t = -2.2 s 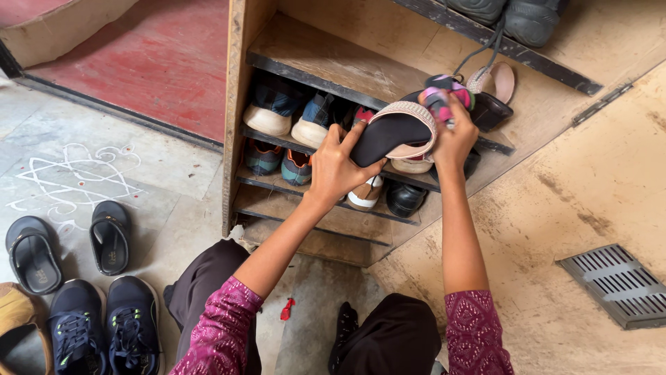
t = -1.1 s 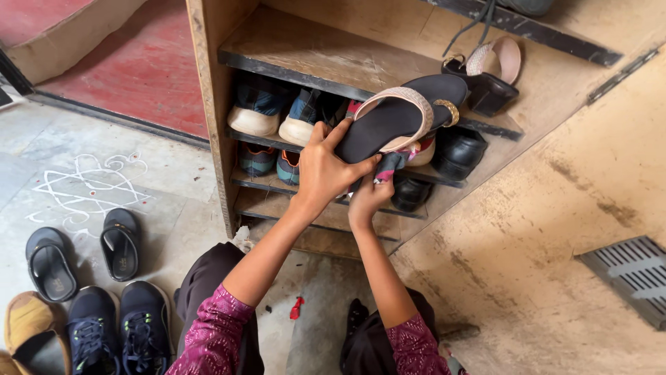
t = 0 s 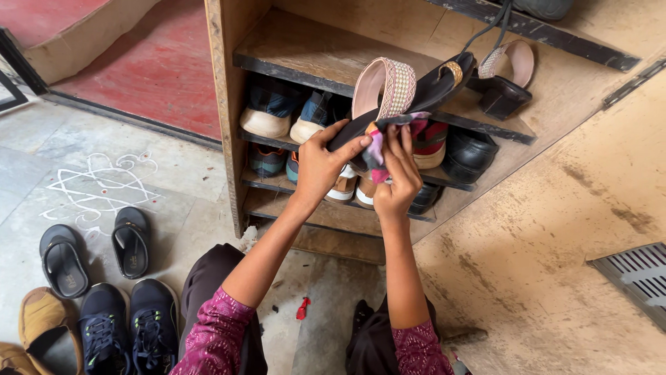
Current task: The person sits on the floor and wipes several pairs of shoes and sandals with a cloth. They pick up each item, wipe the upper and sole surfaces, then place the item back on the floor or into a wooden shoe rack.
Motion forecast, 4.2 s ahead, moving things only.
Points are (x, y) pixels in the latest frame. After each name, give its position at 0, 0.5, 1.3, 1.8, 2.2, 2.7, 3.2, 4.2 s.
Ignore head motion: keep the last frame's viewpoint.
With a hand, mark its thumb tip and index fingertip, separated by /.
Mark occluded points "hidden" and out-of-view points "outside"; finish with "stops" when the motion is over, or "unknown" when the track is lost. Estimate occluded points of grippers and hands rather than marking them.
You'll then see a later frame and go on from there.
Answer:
black heeled sandal with pink strap: (396, 102) (397, 105) (401, 103) (402, 102) (404, 114) (404, 115) (413, 119) (410, 120)
pink patterned cloth: (387, 141) (381, 147) (385, 148) (402, 138) (443, 123) (415, 138) (448, 128) (448, 152)
left hand: (366, 140)/(347, 122) (362, 145)/(343, 129) (363, 146)/(347, 132) (365, 143)/(350, 133) (368, 148)/(354, 132) (370, 150)/(350, 134) (388, 164)/(361, 140) (376, 159)/(351, 127)
right hand: (390, 162)/(382, 134) (364, 172)/(358, 160) (380, 175)/(363, 160) (387, 147)/(390, 131) (436, 147)/(448, 111) (393, 158)/(408, 139) (438, 158)/(453, 120) (452, 159)/(473, 140)

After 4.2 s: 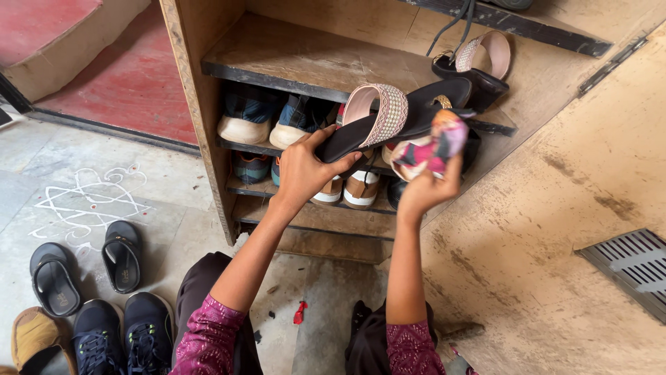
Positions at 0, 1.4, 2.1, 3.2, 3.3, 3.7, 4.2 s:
black heeled sandal with pink strap: (390, 117) (403, 121) (390, 117) (394, 106) stops
pink patterned cloth: (432, 146) (436, 147) (392, 160) (412, 159) (409, 158) (403, 156) (474, 151)
left hand: (358, 157)/(332, 126) (370, 165)/(338, 132) (362, 159)/(330, 122) (361, 159)/(333, 138) (357, 152)/(326, 141) (349, 152)/(322, 142) (345, 151)/(327, 143)
right hand: (436, 153)/(456, 133) (427, 148)/(432, 138) (394, 158)/(394, 145) (407, 149)/(415, 142) (405, 149)/(412, 143) (401, 146)/(407, 139) (465, 153)/(485, 138)

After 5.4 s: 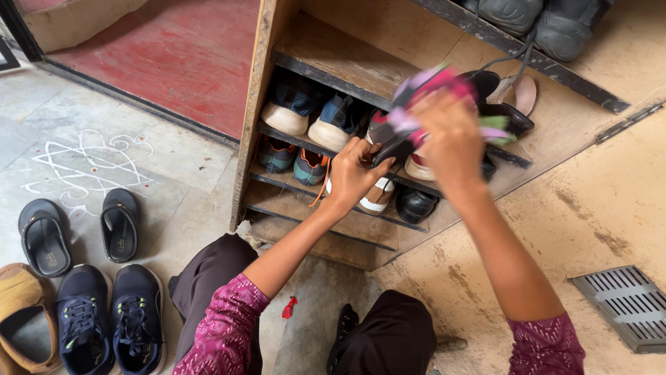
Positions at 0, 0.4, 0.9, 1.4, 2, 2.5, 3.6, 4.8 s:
black heeled sandal with pink strap: (416, 130) (425, 136) (431, 116) (424, 117) (425, 108) (420, 102) (487, 106) (490, 92)
pink patterned cloth: (437, 99) (455, 87) (485, 78) (469, 79) (443, 192) (371, 198) (413, 190) (434, 180)
left hand: (391, 159)/(376, 150) (394, 162)/(376, 156) (392, 159)/(372, 155) (387, 155)/(372, 153) (387, 145)/(376, 149) (381, 152)/(373, 140) (457, 116)/(431, 89) (478, 105)/(456, 94)
right hand: (435, 123)/(412, 110) (468, 120)/(426, 107) (486, 105)/(487, 64) (457, 117)/(444, 102) (466, 184)/(460, 180) (378, 168)/(406, 149) (431, 153)/(459, 123) (449, 134)/(472, 119)

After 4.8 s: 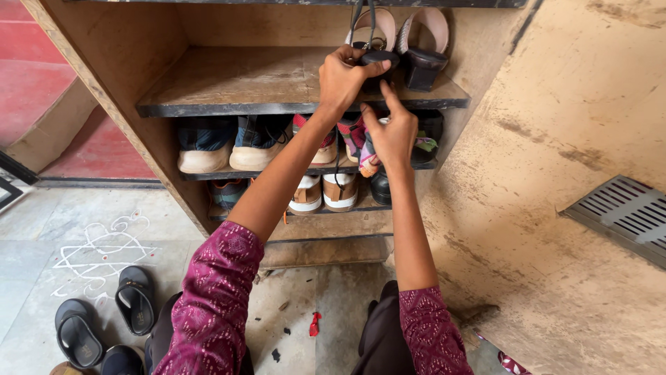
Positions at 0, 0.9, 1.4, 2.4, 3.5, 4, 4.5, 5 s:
pink patterned cloth: (370, 156) (367, 157) (310, 192) (256, 295) (209, 303) (202, 306) (198, 298) (183, 270)
black flip-flop: (136, 300) (136, 300) (136, 300) (136, 300) (136, 300) (136, 273) (131, 272) (94, 263)
left hand: (384, 64)/(365, 60) (365, 96)/(350, 68) (216, 209)/(207, 196) (117, 271)/(116, 274) (161, 311)/(161, 312) (164, 299)/(158, 299) (167, 286)/(164, 290) (143, 269)/(144, 272)
right hand: (365, 106)/(385, 80) (372, 108)/(384, 89) (310, 146)/(311, 131) (236, 265)/(243, 274) (193, 285)/(201, 283) (182, 291)/(190, 287) (179, 282)/(185, 286) (160, 256)/(175, 256)

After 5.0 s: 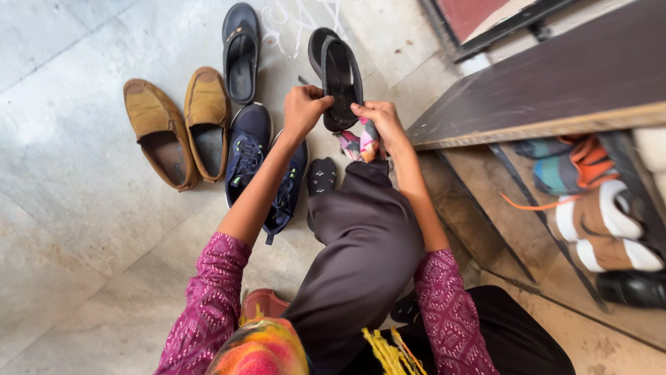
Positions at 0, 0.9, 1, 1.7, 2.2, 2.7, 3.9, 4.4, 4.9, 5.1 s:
pink patterned cloth: (359, 143) (509, 323) (533, 347) outside (640, 361) (638, 358) outside outside outside outside
black flip-flop: (336, 79) outside outside outside outside outside outside outside outside outside
left hand: (329, 99)/(321, 99) (525, 256)/(533, 236) (565, 288)/(584, 270) outside outside outside outside outside outside outside
right hand: (354, 106)/(365, 121) (559, 278)/(556, 258) (595, 308)/(589, 287) outside outside outside outside outside outside outside

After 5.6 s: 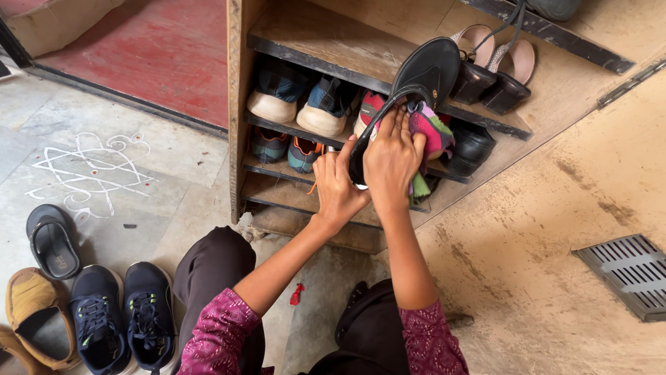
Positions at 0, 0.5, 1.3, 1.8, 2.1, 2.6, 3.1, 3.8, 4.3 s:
pink patterned cloth: (429, 135) (438, 128) (407, 150) (389, 168) (397, 158) (420, 104) (408, 112) (408, 134) (435, 91)
black flip-flop: (409, 99) (408, 97) (409, 106) (412, 105) (418, 106) (400, 101) (403, 94) (422, 92) (413, 96)
left hand: (376, 176)/(349, 135) (381, 180)/(350, 136) (372, 172)/(350, 137) (356, 158)/(351, 130) (364, 165)/(353, 131) (380, 163)/(342, 111) (381, 150)/(348, 97) (379, 147)/(362, 106) (389, 162)/(360, 111)
right hand: (381, 130)/(398, 106) (391, 119)/(402, 101) (382, 169)/(381, 135) (368, 193)/(356, 167) (372, 178)/(368, 146) (382, 112)/(392, 95) (371, 131)/(374, 107) (374, 147)/(378, 126) (406, 103)/(405, 83)

